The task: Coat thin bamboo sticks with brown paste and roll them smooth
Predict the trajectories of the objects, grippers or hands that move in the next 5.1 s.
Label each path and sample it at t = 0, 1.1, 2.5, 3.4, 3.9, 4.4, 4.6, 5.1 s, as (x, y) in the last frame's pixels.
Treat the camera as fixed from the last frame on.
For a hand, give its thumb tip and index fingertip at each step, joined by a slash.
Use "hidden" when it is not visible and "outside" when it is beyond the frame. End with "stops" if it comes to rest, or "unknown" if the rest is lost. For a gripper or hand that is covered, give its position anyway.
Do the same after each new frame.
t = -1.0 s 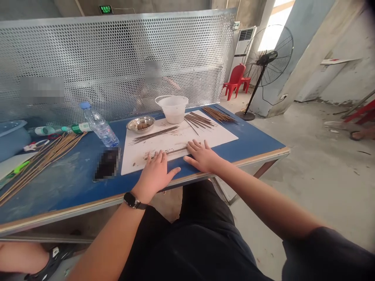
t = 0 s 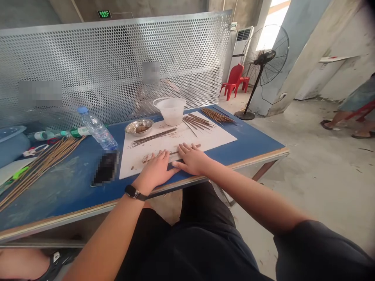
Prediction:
paste-coated bamboo stick: (173, 153) (174, 153) (174, 150) (178, 153) (176, 148) (178, 148) (178, 145) (178, 143)
left hand: (179, 167)/(170, 152) (181, 164)/(167, 149) (178, 160)/(165, 147) (181, 172)/(170, 156) (173, 153)/(165, 146) (171, 153)/(169, 151) (172, 151)/(171, 150) (172, 148)/(173, 148)
right hand: (170, 163)/(177, 148) (175, 158)/(180, 145) (181, 152)/(184, 142) (192, 161)/(190, 147) (189, 131)/(190, 129) (192, 143)/(191, 144) (192, 139)/(191, 140) (191, 141)/(189, 138)

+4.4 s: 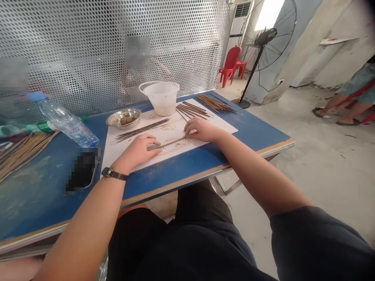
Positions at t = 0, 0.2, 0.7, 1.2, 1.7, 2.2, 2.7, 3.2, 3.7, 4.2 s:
paste-coated bamboo stick: (171, 143) (170, 140) (170, 137) (170, 136) stops
left hand: (162, 149)/(160, 146) (163, 147)/(162, 145) (163, 144)/(164, 142) (161, 142)/(162, 145) (162, 143)/(161, 145) (160, 141)/(159, 145) stops
right hand: (186, 137)/(186, 138) (186, 132)/(186, 133) (185, 135)/(183, 131) (185, 132)/(185, 131) (187, 128)/(187, 130) (184, 125)/(188, 126) (183, 127)/(189, 129) (184, 128)/(184, 125) stops

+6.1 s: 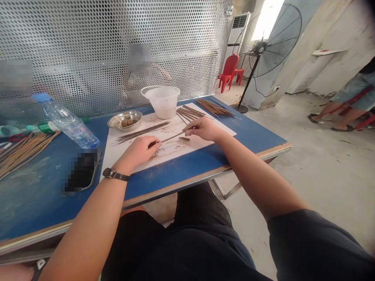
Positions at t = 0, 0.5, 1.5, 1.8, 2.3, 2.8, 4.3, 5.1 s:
paste-coated bamboo stick: (169, 138) (169, 138) (134, 124) (118, 124) (112, 123) (116, 132) stops
left hand: (161, 144)/(161, 147) (161, 143)/(161, 146) (134, 120)/(136, 123) (117, 120)/(119, 121) (109, 117)/(116, 122) (101, 120)/(121, 126) (103, 123)/(106, 129) (111, 123)/(112, 128)
right hand: (185, 134)/(184, 133) (186, 132)/(186, 131) (177, 127)/(185, 135) (141, 153)/(153, 156) (141, 150)/(151, 152) (143, 147)/(151, 148) (150, 143)/(153, 146) (183, 140)/(186, 140)

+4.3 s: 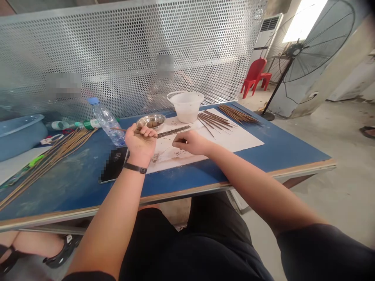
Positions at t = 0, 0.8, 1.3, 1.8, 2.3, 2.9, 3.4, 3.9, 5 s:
paste-coated bamboo stick: (142, 133) (144, 133) (145, 132) (146, 131) (145, 128) (167, 88) (221, 83) (222, 116) hidden
small strip of brown paste: hidden (206, 141) (185, 142) (181, 148) (181, 148) (181, 148) (181, 148) (181, 148) (178, 140)
left hand: (136, 122)/(138, 128) (142, 123)/(143, 128) (143, 118)/(146, 126) (142, 118)/(145, 125) (145, 117)/(151, 121) (169, 126)/(167, 120) (179, 142)/(178, 138) (177, 142)/(176, 144) (179, 142)/(179, 143)
right hand: (174, 144)/(176, 147) (204, 144)/(207, 145) (182, 147)/(185, 141) (175, 134)/(180, 141) (175, 147)/(176, 149) (195, 112)/(195, 117) (239, 91)/(239, 97) (230, 118)/(231, 120) (220, 125)/(213, 121)

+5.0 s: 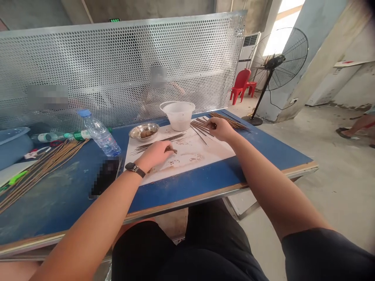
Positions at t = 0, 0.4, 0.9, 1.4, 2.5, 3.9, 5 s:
large lump of brown paste: (146, 133) (146, 133) (144, 134) (143, 127) (159, 134) (157, 140) (159, 144)
small strip of brown paste: (172, 150) (166, 147) (161, 148) hidden hidden hidden hidden
left hand: (173, 152)/(173, 152) (167, 150)/(172, 149) (164, 152)/(167, 152) (164, 150)/(162, 151) unknown
right hand: (212, 133)/(205, 129) (173, 140)/(170, 139) (149, 139)/(149, 136) (146, 132)/(145, 126) (159, 131)/(160, 133) (155, 144)/(159, 141) (157, 145)/(161, 142)

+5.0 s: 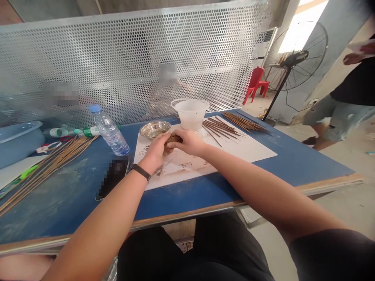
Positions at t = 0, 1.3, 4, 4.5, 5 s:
large lump of brown paste: (171, 144) (165, 145) (156, 131) stops
left hand: (172, 131)/(170, 136) (170, 135)/(166, 139) (174, 130)/(181, 126) (149, 132)/(149, 131) (152, 134)/(149, 133)
right hand: (168, 144)/(173, 141) (178, 128)/(182, 136) (164, 129)/(166, 108) (167, 154)/(173, 154) (164, 126)/(160, 126)

